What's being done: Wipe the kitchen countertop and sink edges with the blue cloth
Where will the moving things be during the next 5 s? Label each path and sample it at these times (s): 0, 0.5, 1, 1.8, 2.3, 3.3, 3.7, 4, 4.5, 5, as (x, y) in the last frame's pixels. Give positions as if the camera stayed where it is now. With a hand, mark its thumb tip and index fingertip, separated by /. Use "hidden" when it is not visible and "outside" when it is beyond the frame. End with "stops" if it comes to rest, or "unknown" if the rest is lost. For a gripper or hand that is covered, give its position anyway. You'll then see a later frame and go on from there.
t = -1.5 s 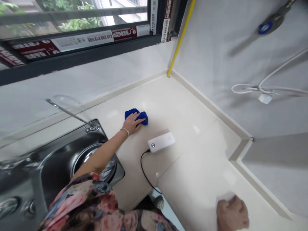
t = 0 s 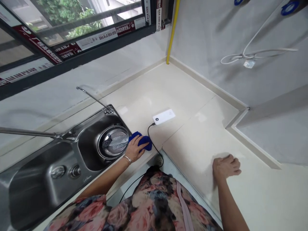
blue cloth: (141, 141) (136, 125) (139, 114) (140, 113) (149, 110) (133, 114) (133, 113) (133, 112) (151, 99) hidden
white power bank with black cable: (164, 117) (164, 117) (164, 117) (163, 120) (175, 132) (158, 118) (158, 119) (161, 114) stops
left hand: (143, 149)/(148, 144) (141, 131)/(143, 125) (146, 119)/(148, 115) (147, 118)/(149, 113) (156, 115)/(158, 110) (139, 119)/(142, 115) (139, 119)/(142, 115) (140, 119)/(143, 115) (156, 105)/(158, 102) unknown
right hand: (219, 159)/(229, 154) (220, 159)/(230, 155) (181, 131)/(178, 121) (169, 124)/(161, 112) (181, 136)/(175, 125) (164, 121)/(155, 111) (164, 121)/(154, 112) (166, 119)/(162, 107) (196, 150)/(195, 138) (193, 144)/(194, 135)

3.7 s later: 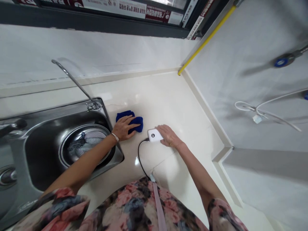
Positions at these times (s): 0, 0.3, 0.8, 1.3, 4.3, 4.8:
blue cloth: (130, 121) (131, 120) (155, 109) hidden outside outside
white power bank with black cable: (156, 135) (163, 130) stops
left hand: (135, 130)/(139, 125) (136, 130)/(140, 125) (157, 117)/(159, 114) unknown
right hand: (162, 139)/(155, 127) (167, 141)/(168, 127) (185, 179)/(189, 168) (184, 172)/(187, 162) unknown

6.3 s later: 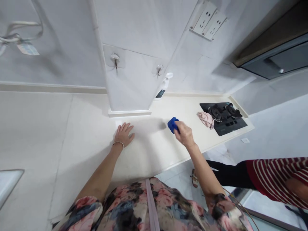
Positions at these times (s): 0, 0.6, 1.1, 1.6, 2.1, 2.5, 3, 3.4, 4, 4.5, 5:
blue cloth: (173, 124) (161, 140) (152, 143) (189, 145) (200, 129) (156, 128) (172, 153) (202, 142) (170, 114) (154, 149) (162, 128)
left hand: (133, 133)/(133, 126) (133, 133)/(132, 126) (133, 132)/(132, 125) (134, 131)/(131, 125) (132, 132)/(132, 124) (133, 131)/(132, 124) (135, 130)/(132, 124) (133, 131)/(131, 124) (132, 131)/(131, 125) (129, 134)/(130, 129) (83, 159)/(76, 152)
right hand: (175, 129)/(172, 123) (163, 137)/(162, 130) (144, 148)/(148, 137) (182, 147)/(185, 140) (195, 125)/(199, 125) (149, 130)/(153, 121) (165, 157)/(168, 146) (196, 142)/(200, 138) (164, 114)/(168, 109) (149, 158)/(148, 146) (157, 125)/(161, 121)

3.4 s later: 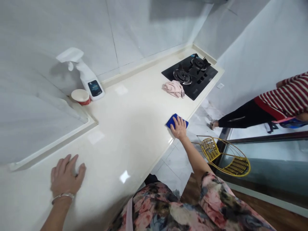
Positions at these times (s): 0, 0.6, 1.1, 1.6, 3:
blue cloth: (177, 123) (127, 110) (121, 170) (124, 134) (138, 181)
left hand: (82, 165)/(77, 155) (79, 167)/(77, 158) (77, 172)/(78, 162) outside outside
right hand: (171, 125)/(173, 118) (118, 114)/(122, 105) (119, 183)/(109, 172) (114, 136)/(119, 126) (145, 188)/(130, 190)

